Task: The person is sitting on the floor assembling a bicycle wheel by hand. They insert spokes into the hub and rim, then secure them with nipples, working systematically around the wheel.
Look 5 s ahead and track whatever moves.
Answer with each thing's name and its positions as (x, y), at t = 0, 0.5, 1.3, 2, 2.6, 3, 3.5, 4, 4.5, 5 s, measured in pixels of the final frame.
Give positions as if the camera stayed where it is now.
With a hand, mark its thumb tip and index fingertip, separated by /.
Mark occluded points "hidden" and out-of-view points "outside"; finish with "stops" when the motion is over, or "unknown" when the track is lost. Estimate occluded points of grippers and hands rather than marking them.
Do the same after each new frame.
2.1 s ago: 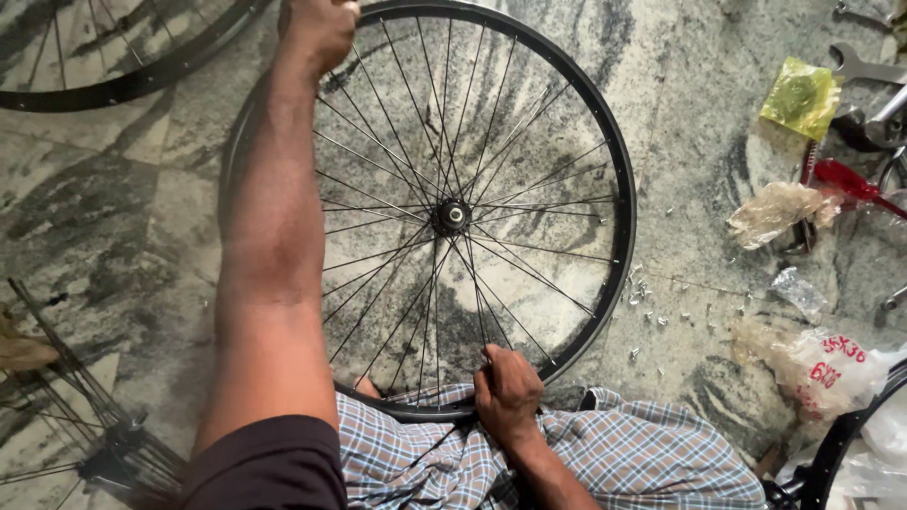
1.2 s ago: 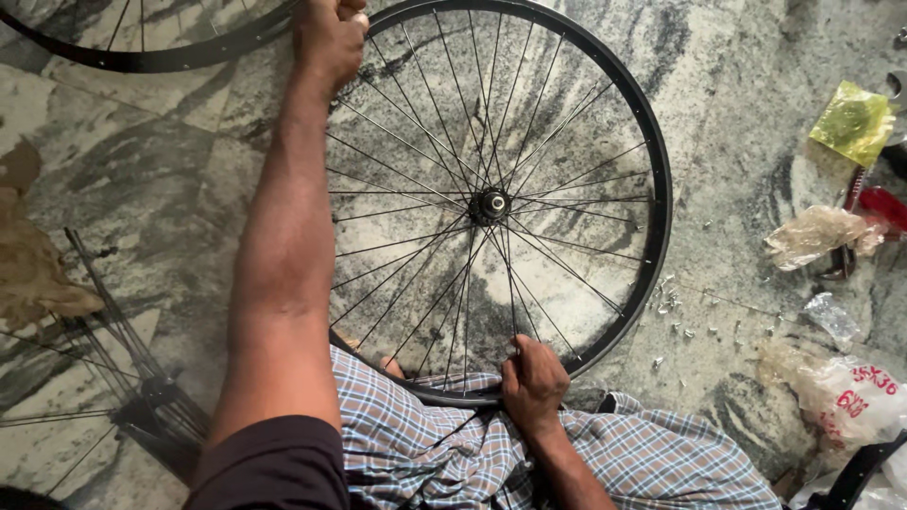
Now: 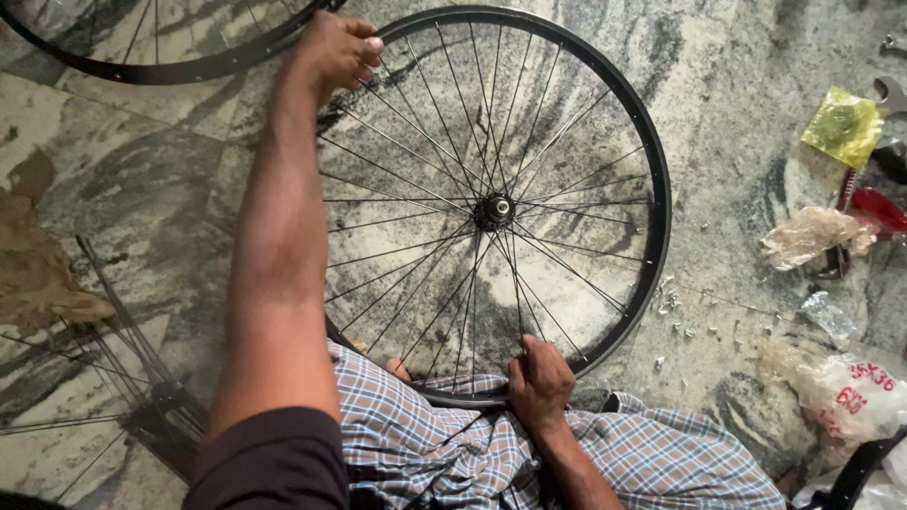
black spoked bicycle wheel: (493, 211) (496, 208) (493, 204) (476, 204) (471, 197) (475, 196) stops
left hand: (374, 45)/(376, 37) (345, 47)/(346, 60) (320, 142)/(309, 107) (299, 166)/(283, 137) (313, 244)/(292, 229) (311, 246)/(295, 238) (311, 245)/(297, 240) (312, 245)/(306, 239) (314, 243)/(307, 237) (308, 217)/(285, 197)
right hand: (519, 355)/(524, 336) (523, 352)/(527, 333) (518, 347)/(523, 328) (368, 247)/(368, 229) (319, 227)/(336, 222) (321, 228)/(345, 226) (313, 234)/(336, 225) (316, 231)/(347, 227) (321, 231)/(348, 229) (330, 229)/(352, 230)

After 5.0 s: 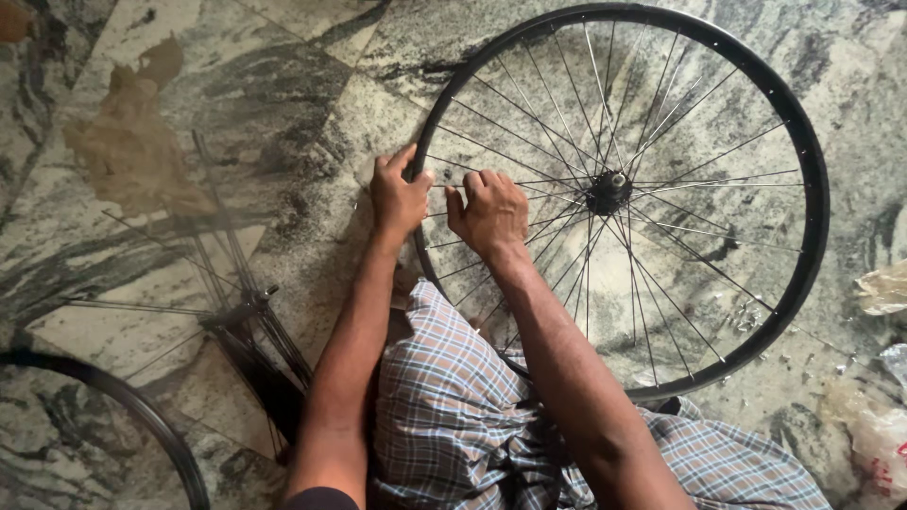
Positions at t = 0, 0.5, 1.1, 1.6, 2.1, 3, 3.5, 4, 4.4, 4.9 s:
left hand: (428, 172)/(411, 148) (434, 177)/(421, 149) (435, 171)/(421, 143) (423, 148)/(425, 137) (420, 132)/(429, 131) (439, 162)/(437, 147) (416, 208)/(417, 198) (426, 267)/(433, 261) (418, 226)/(424, 223) (430, 241)/(419, 220)
right hand: (452, 189)/(472, 195) (450, 188)/(470, 191) (455, 182)/(473, 186) (454, 179)/(474, 182) (461, 176)/(474, 180) (463, 177)/(477, 184) (460, 176)/(475, 178) (464, 172)/(472, 168) (472, 219)/(479, 220) (502, 228)/(509, 229)

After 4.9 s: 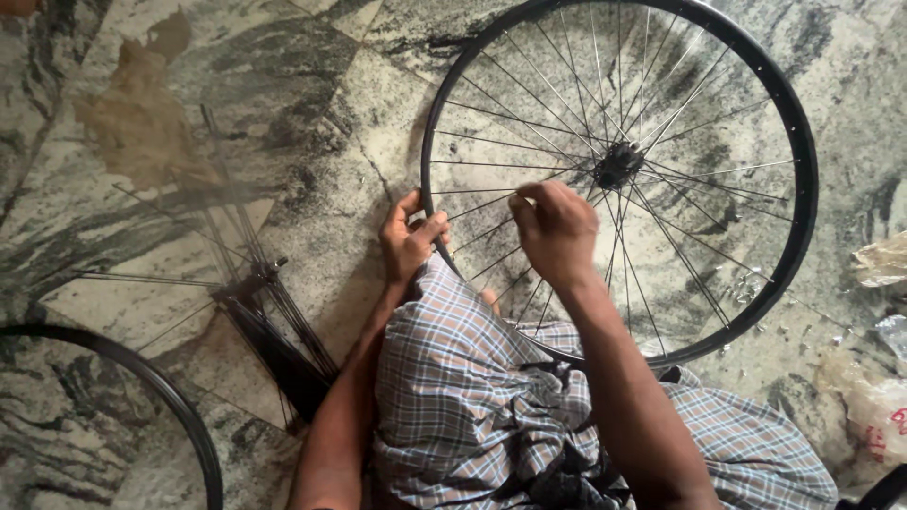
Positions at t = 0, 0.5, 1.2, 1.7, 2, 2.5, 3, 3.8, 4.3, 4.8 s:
black spoked bicycle wheel: (618, 167) (625, 183) (676, 186) (665, 181) (667, 182) (665, 174) (673, 179) (660, 181) (667, 181) (667, 171)
left hand: (438, 216)/(426, 195) (447, 220)/(439, 199) (646, 290)/(636, 283) (687, 280)/(672, 252) (692, 298)/(688, 286) (693, 350)/(678, 346) (697, 367)/(680, 363) (684, 344)/(650, 342) (712, 357)/(679, 350) (687, 205)/(671, 196)
right hand: (512, 197)/(519, 198) (758, 350)/(761, 339) (763, 358)/(764, 353) (764, 349)/(762, 347) (779, 351)/(778, 348) (791, 346)/(786, 341) (796, 346)/(793, 343) (783, 341)/(780, 336) (774, 340)/(773, 337) (766, 339)/(762, 334)

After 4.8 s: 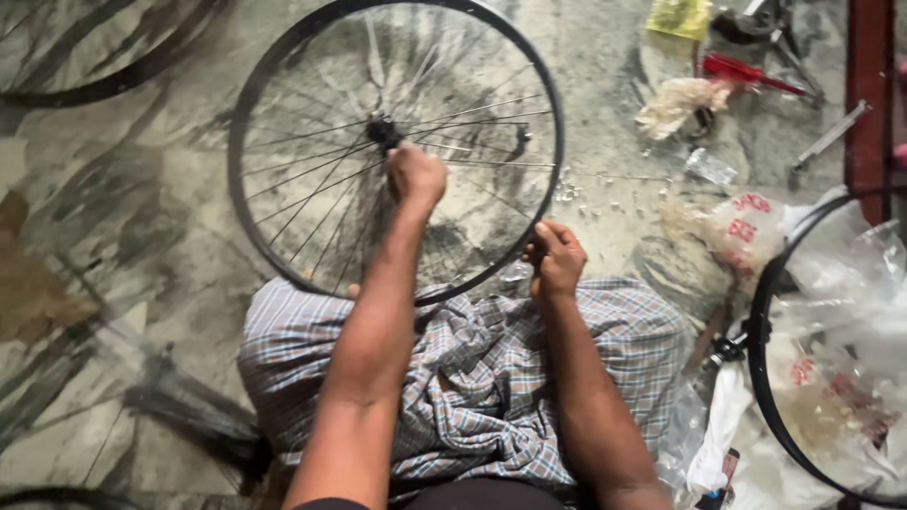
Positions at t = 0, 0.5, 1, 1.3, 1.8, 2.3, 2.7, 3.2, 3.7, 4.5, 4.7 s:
left hand: (429, 154)/(416, 153) (419, 211)/(422, 214) (416, 260)/(412, 268) (419, 257)/(416, 264) (390, 280)/(404, 280) (571, 445)/(562, 449) (451, 247)/(431, 252) (426, 255)/(416, 261) (427, 267)/(414, 275) (444, 261)/(433, 263) (448, 264)/(439, 268)

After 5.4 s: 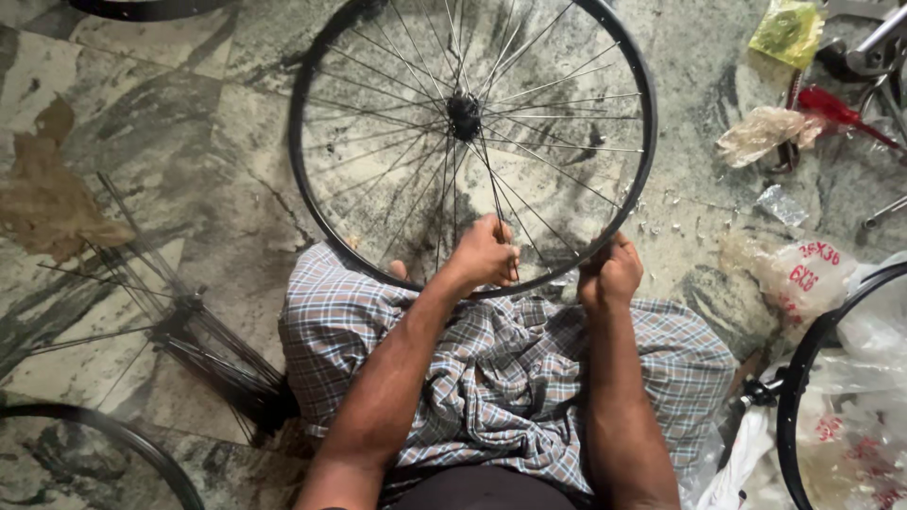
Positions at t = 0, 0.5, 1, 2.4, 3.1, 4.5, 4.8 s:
black spoked bicycle wheel: (465, 120) (469, 118) (468, 119) (480, 119) (478, 106) (479, 114) (479, 116)
left hand: (520, 246)/(510, 238) (511, 259)/(498, 256) (514, 261)/(498, 262) (537, 248)/(527, 253) (548, 252)/(535, 255) stops
right hand: (612, 233)/(609, 227) (625, 226)/(618, 228) (621, 228)/(619, 226) (635, 223)/(635, 216) (594, 288)/(598, 282) (539, 290)/(545, 290) (542, 288)/(547, 289)

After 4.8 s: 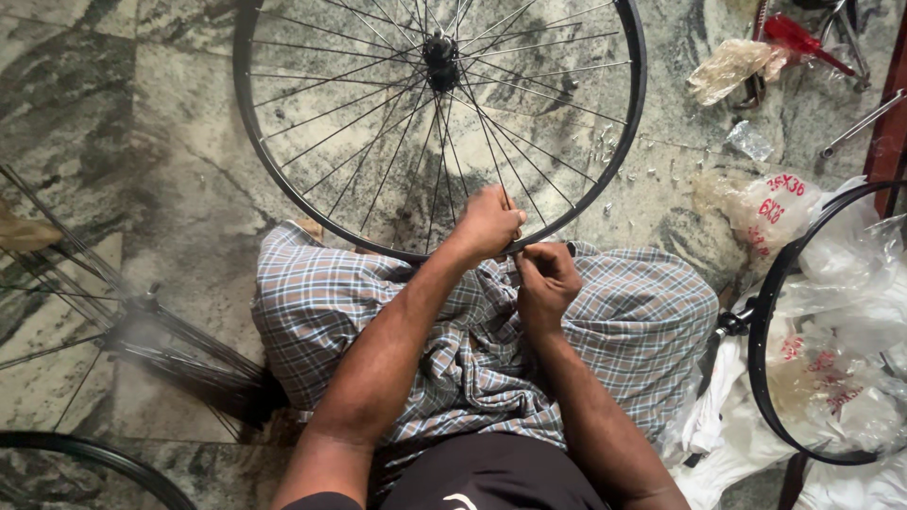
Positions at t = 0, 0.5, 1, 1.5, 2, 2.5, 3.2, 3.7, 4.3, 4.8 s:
black spoked bicycle wheel: (441, 65) (440, 63) (444, 59) (446, 53) (451, 45) (466, 53) (463, 48) (452, 29) (459, 42) (482, 46)
left hand: (526, 214)/(515, 218) (519, 216)/(508, 213) (522, 216)/(513, 217) (524, 211)/(513, 214) (474, 243)/(471, 220) (471, 253)/(480, 243) (484, 259)/(467, 240) (536, 221)/(516, 215) (533, 227)/(514, 217) (504, 236)/(470, 231)
right hand: (521, 252)/(527, 253) (518, 254)/(531, 251) (521, 254)/(524, 251) (523, 244)/(527, 245) (537, 225)/(546, 225) (536, 235)/(544, 236) (521, 234)/(529, 237) (522, 220)/(525, 221) (521, 224)/(522, 228) (592, 224)/(588, 221)

